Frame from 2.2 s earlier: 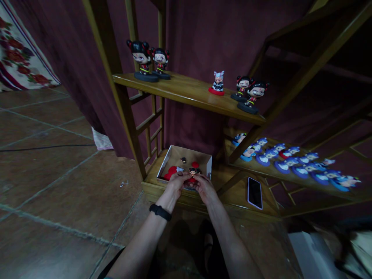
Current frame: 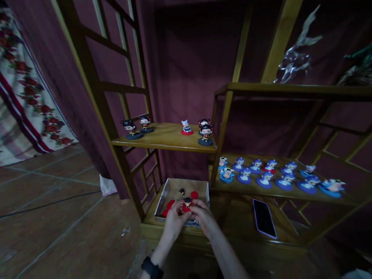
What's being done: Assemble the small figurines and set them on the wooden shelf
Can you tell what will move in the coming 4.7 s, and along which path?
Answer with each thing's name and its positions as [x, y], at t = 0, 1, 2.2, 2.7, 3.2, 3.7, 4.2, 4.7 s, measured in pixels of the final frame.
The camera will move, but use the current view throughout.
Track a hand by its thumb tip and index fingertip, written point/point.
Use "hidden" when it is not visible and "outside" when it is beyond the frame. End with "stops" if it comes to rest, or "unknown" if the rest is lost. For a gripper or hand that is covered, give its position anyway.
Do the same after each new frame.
small black-haired figurine on red base: [187, 206] [163, 158] [170, 124] [175, 126] [173, 125] [170, 127] stops
left hand: [192, 212]/[188, 203] [177, 171]/[161, 154] [177, 131]/[167, 124] [181, 134]/[174, 124] [180, 134]/[173, 124] [175, 135]/[169, 126] [177, 134]/[169, 123] unknown
right hand: [190, 207]/[190, 203] [201, 207]/[199, 204] [205, 206]/[203, 202] [205, 205]/[202, 201] [205, 205]/[202, 202] [205, 205]/[202, 203] [203, 205]/[201, 203] [203, 207]/[202, 205]

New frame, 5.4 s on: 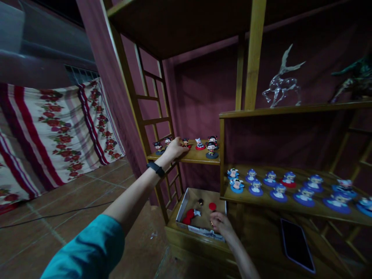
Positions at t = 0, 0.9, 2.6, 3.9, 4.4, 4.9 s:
left hand: [190, 149]/[182, 140] [187, 147]/[179, 136] [188, 148]/[184, 141] [183, 147]/[178, 140] stops
right hand: [211, 219]/[211, 218] [209, 221]/[208, 220] [210, 238]/[206, 233] [213, 242]/[209, 236] stops

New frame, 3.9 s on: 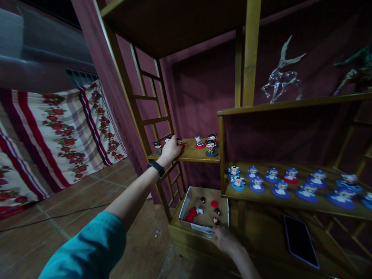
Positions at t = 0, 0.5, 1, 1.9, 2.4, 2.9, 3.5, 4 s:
small white-haired figurine: [199, 211] [199, 211] [199, 211] [199, 211] [199, 211] [199, 211] [201, 207] [213, 211]
left hand: [183, 146]/[178, 139] [181, 146]/[178, 138] [183, 146]/[178, 138] [184, 145]/[178, 137] [180, 142]/[176, 133] [190, 201]/[193, 196] [199, 209]/[201, 205] [212, 214]/[212, 213]

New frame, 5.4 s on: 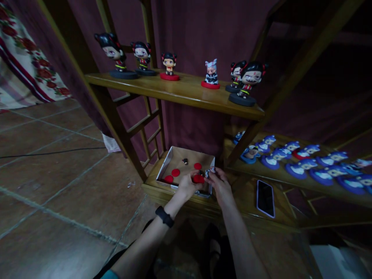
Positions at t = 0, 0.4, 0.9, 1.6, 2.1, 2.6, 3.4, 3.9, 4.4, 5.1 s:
small white-haired figurine: [210, 173] [204, 175] [203, 174] [204, 174] [203, 174] [205, 176] [207, 178] [199, 172] stops
left hand: [202, 186]/[200, 173] [202, 185]/[201, 171] [203, 183]/[199, 173] [204, 183]/[199, 174] [203, 183]/[197, 174] [196, 185]/[205, 175] [198, 186]/[206, 176] [201, 180]/[198, 173] [199, 177]/[197, 173] [200, 176]/[199, 173]
right hand: [211, 172]/[212, 169] [203, 175]/[203, 169] [203, 176]/[203, 170] [204, 176]/[205, 171] [203, 177]/[203, 171] [202, 179]/[204, 172] [202, 179]/[204, 173] [202, 176]/[202, 172] stops

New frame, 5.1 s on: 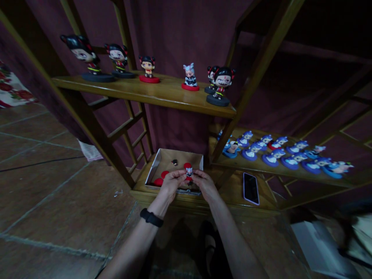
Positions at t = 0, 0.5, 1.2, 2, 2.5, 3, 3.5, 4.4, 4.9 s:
red round base: [188, 179] [188, 175] [189, 177] [188, 169] [189, 169] [188, 171] [188, 179] [188, 175] [186, 176]
left hand: [189, 175]/[188, 173] [187, 174]/[186, 171] [192, 179]/[188, 173] [187, 171]/[183, 166] [188, 173]/[188, 168] [189, 175]/[188, 171] [187, 172]/[186, 169] [192, 178]/[188, 169] [190, 181]/[189, 170]

